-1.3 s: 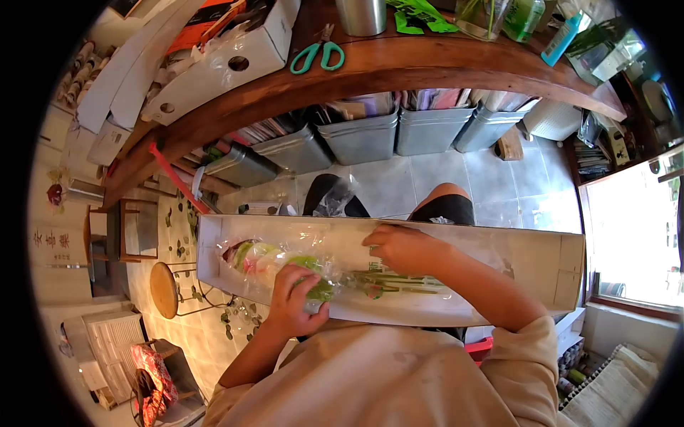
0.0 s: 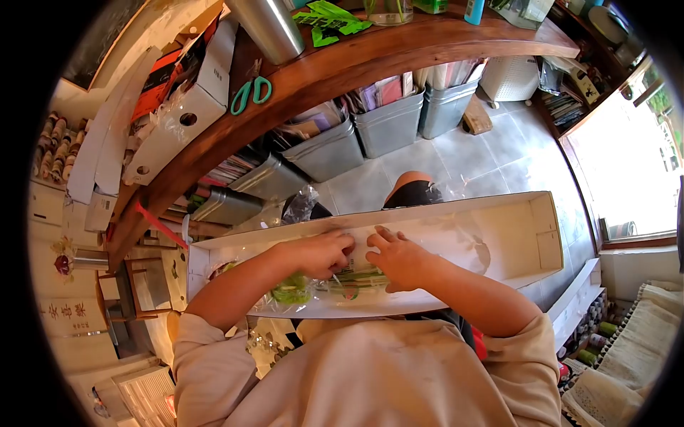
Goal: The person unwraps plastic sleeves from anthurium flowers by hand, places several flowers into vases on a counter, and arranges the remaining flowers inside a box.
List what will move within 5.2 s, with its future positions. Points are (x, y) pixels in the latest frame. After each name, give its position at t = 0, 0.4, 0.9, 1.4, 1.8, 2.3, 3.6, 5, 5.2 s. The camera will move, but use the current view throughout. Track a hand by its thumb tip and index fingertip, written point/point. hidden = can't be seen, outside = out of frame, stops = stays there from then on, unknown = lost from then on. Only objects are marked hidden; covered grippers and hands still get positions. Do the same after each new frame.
long white cardboard flower box: (379, 258) (379, 258) (379, 258) (379, 258) (379, 258) (379, 258) (347, 245) (361, 255) (362, 250)
bunch of plastic-sleeved anthuriums: (297, 284) (289, 281) (280, 271) (278, 270) (284, 273) (274, 273) (263, 255) (271, 282) (271, 282)
green anthurium in plastic sleeve: hidden hidden hidden hidden hidden hidden (271, 255) (298, 251) (298, 247)
left hand: (331, 272)/(331, 269) (325, 270)/(329, 268) (329, 275)/(334, 272) (323, 279)/(333, 272) (326, 299)/(327, 298) (317, 278)/(319, 275) (295, 296)/(284, 289) (342, 309)/(332, 294) (347, 297)/(332, 280)
right hand: (391, 287)/(372, 259) (371, 298)/(353, 253) (366, 290)/(347, 247) (366, 293)/(349, 246) (365, 289)/(349, 246) (365, 286)/(347, 247) (337, 261)/(338, 259) (338, 243)/(344, 252) (339, 239)/(344, 249)

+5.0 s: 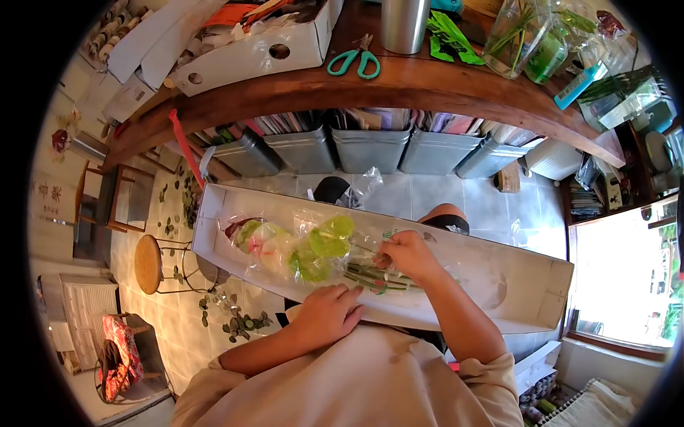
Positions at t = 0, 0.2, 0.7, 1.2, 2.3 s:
bunch of plastic-sleeved anthuriums: (299, 259) (299, 259) (312, 240) (307, 242) (310, 245)
left hand: (362, 310)/(358, 292) (369, 299)/(360, 277) (374, 273)/(375, 269) (377, 278)/(376, 275) (377, 283)/(378, 277)

